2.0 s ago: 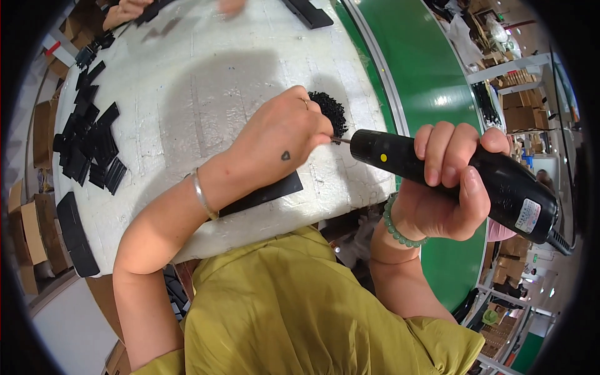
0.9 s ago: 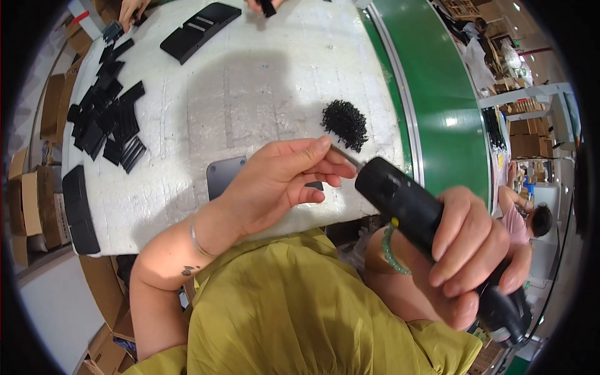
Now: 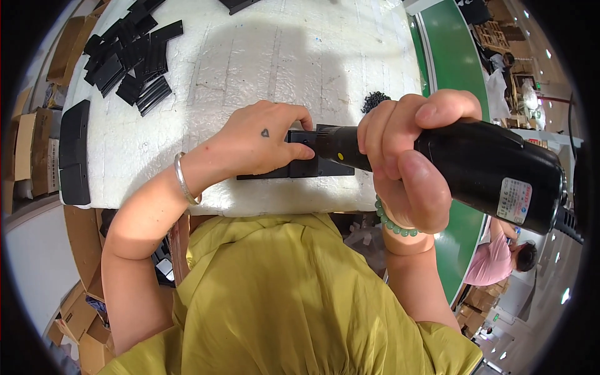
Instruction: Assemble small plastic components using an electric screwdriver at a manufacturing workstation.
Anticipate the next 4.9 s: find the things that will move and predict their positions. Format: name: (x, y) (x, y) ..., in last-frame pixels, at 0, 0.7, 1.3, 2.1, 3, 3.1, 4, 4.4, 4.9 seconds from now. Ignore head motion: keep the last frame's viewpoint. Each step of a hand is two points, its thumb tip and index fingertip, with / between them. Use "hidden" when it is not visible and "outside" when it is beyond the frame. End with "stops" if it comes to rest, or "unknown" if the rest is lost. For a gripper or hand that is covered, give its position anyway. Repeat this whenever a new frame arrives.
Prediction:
black electric screwdriver: (441, 161) (433, 152) (468, 139) (487, 208) (428, 208) (419, 209) (385, 204) (375, 211) (458, 191)
black plastic panel: (296, 155) (298, 155) (308, 139) (292, 139) (290, 144) (290, 144) (292, 143) (291, 146) (304, 96)
left hand: (309, 153)/(302, 130) (310, 154)/(306, 132) (314, 141)/(315, 104) (368, 158)/(374, 150) (292, 132)/(287, 89) (294, 143)/(283, 105) (298, 152)/(284, 124) (296, 155)/(284, 127) (302, 118)/(293, 82)
right hand: (411, 153)/(432, 96) (361, 135)/(392, 103) (457, 122)/(463, 110) (511, 246)/(533, 217) (426, 233)/(460, 184) (405, 232)/(444, 180) (377, 235)/(420, 193) (350, 239)/(394, 207) (490, 207)/(503, 141)

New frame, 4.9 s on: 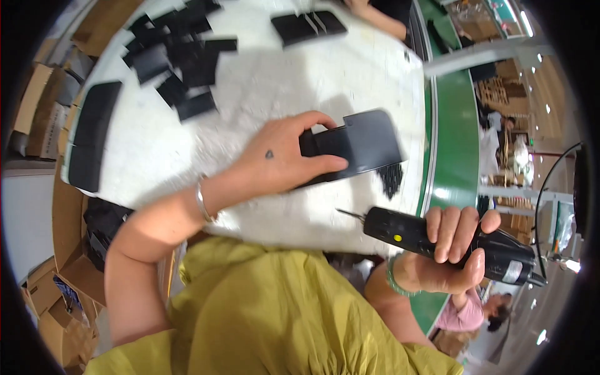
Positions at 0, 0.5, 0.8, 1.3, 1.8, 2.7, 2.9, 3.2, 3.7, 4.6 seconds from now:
black electric screwdriver: (448, 244) (429, 221) (445, 221) (384, 191) (398, 190) (433, 214) (438, 235) (464, 247) (455, 212) (470, 217)
black plastic panel: (342, 152) (374, 201) (397, 194) (78, 133) (65, 198) hidden hidden hidden hidden hidden
black plastic panel: (92, 136) (92, 136) (92, 136) (103, 121) (73, 194) hidden hidden hidden hidden hidden
black plastic panel with metal rods: (307, 26) (307, 26) (307, 26) (307, 26) (307, 26) (320, 22) (328, 46) (319, 183) (320, 208) (314, 207)
left hand: (332, 168)/(328, 133) (316, 172)/(339, 169) (277, 218)/(282, 164) (72, 153)/(82, 157) (56, 215)/(65, 215) (317, 37)/(305, 20) (321, 62)/(315, 51) (296, 198)/(320, 155) (299, 240)/(331, 172) (382, 176)/(386, 170)
right hand: (469, 255)/(484, 213) (378, 238)/(396, 186) (399, 241)/(414, 181) (392, 176)/(380, 138) (411, 175)/(404, 142) (454, 196)/(449, 174) (468, 221)/(469, 192) (478, 241)/(490, 220) (456, 198)/(462, 186) (482, 214)/(491, 198)

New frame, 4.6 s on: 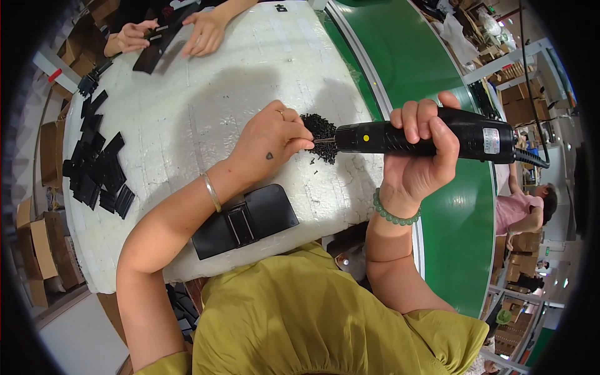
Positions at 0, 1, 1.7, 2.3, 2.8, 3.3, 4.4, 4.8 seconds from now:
black electric screwdriver: (424, 135) (429, 190) (387, 233) (400, 234) (382, 222) (375, 222) (231, 278) (212, 280)
small black plastic cover: (113, 145) (113, 145) (113, 145) (126, 140) (237, 226) (239, 227) (248, 223) (250, 222)
left hand: (306, 147)/(307, 138) (284, 130)/(290, 129) (212, 171)/(228, 146) (134, 146)/(128, 128) (239, 220)/(238, 202) (234, 211)/(233, 189) (253, 226)/(243, 201) (251, 225)/(244, 203)
right hand: (439, 122)/(442, 89) (468, 219)/(510, 156) (426, 280)/(488, 229) (425, 253)/(471, 189) (430, 252)/(460, 197) (422, 253)/(449, 200) (238, 286)/(208, 227) (216, 291)/(204, 259)

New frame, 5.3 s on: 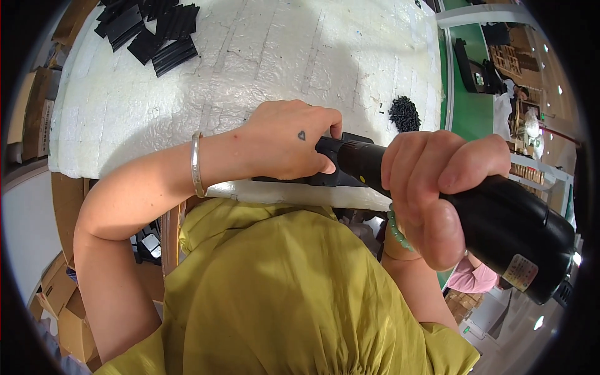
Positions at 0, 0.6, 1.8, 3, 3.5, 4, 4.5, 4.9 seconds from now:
black electric screwdriver: (450, 197) (477, 112) (508, 201) (461, 235) (443, 237) (428, 234) (471, 164) (423, 130)
black plastic panel with metal rods: (314, 162) (320, 142) (327, 145) (315, 141) (314, 141) (315, 140) (310, 67) (342, 112)
small black plastic cover: (325, 161) (320, 142) hidden (320, 142) (318, 141) (320, 140) (307, 77) (339, 123)
left hand: (324, 165)/(324, 139) (322, 141)/(324, 102) (387, 129)/(388, 121) (317, 140)/(339, 79) (313, 151)/(312, 115) (314, 150)/(311, 116) (334, 106)/(323, 70) (349, 160)/(357, 97)
right hand: (423, 214)/(460, 176) (471, 92)/(478, 84) (525, 230)/(549, 207) (464, 276)/(502, 241) (405, 278)/(453, 239) (385, 276)/(433, 237) (454, 172)/(473, 102) (372, 135)/(388, 91)

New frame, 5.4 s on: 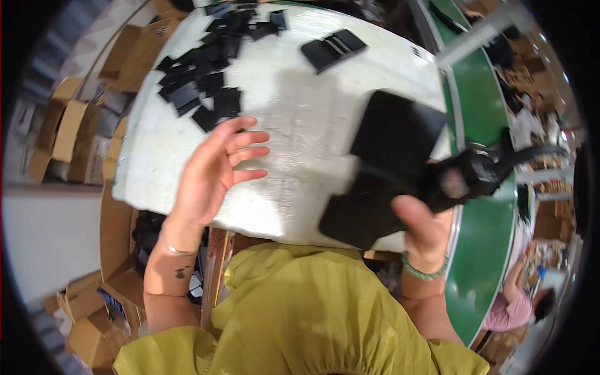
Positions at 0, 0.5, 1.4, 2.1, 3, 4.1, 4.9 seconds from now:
black electric screwdriver: (450, 183) (443, 184) (462, 211) (486, 199) (476, 229) (475, 230) (464, 233)
black plastic panel with metal rods: (382, 171) (154, 156) (148, 155) stops
black plastic panel with metal rods: (333, 50) (333, 50) (332, 57) (341, 206) (336, 204) stops
small black plastic cover: (380, 183) (155, 162) (146, 158) stops
small black plastic cover: (233, 127) (233, 127) (233, 127) (233, 127) (233, 127) (319, 158) (340, 206)
left hand: (236, 133)/(276, 137) (130, 173)/(129, 168) (330, 78)/(328, 41) (361, 197)/(382, 160) (329, 155)/(340, 128) (322, 177)/(314, 155) (340, 207)/(359, 194)
right hand: (394, 206)/(412, 159) (419, 178)/(428, 142) (448, 208)/(468, 185) (488, 192)/(504, 165) (482, 241)/(508, 212) (488, 239)/(508, 205) (485, 246)/(505, 216)

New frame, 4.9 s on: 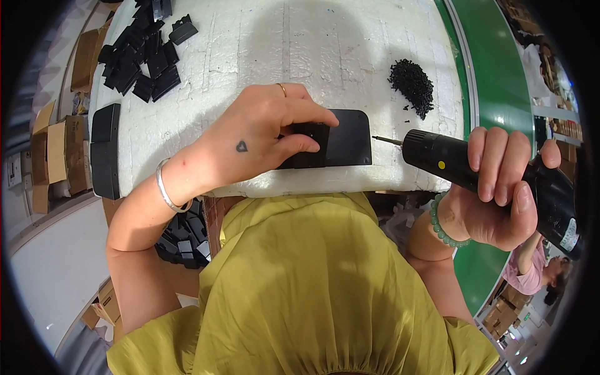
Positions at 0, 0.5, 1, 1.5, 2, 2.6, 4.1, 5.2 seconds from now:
black electric screwdriver: (487, 176) (491, 176) (456, 178) (405, 183) (379, 174) (495, 73) (538, 150) (385, 222)
small black plastic cover: (309, 143) (309, 143) (316, 148) (321, 148) (324, 148) (312, 134) hidden (318, 135)
left hand: (309, 146)/(330, 124) (304, 146)/(323, 96) (312, 147)/(312, 121) (322, 147)/(316, 121) (324, 146)/(318, 121) (313, 133)/(309, 97) (401, 94)/(396, 85) (317, 140)/(309, 110)
right hand: (520, 202)/(549, 156) (519, 202)/(549, 154) (461, 201)/(516, 103) (363, 186)/(423, 118) (318, 177)/(375, 122) (477, 47)/(486, 28) unknown

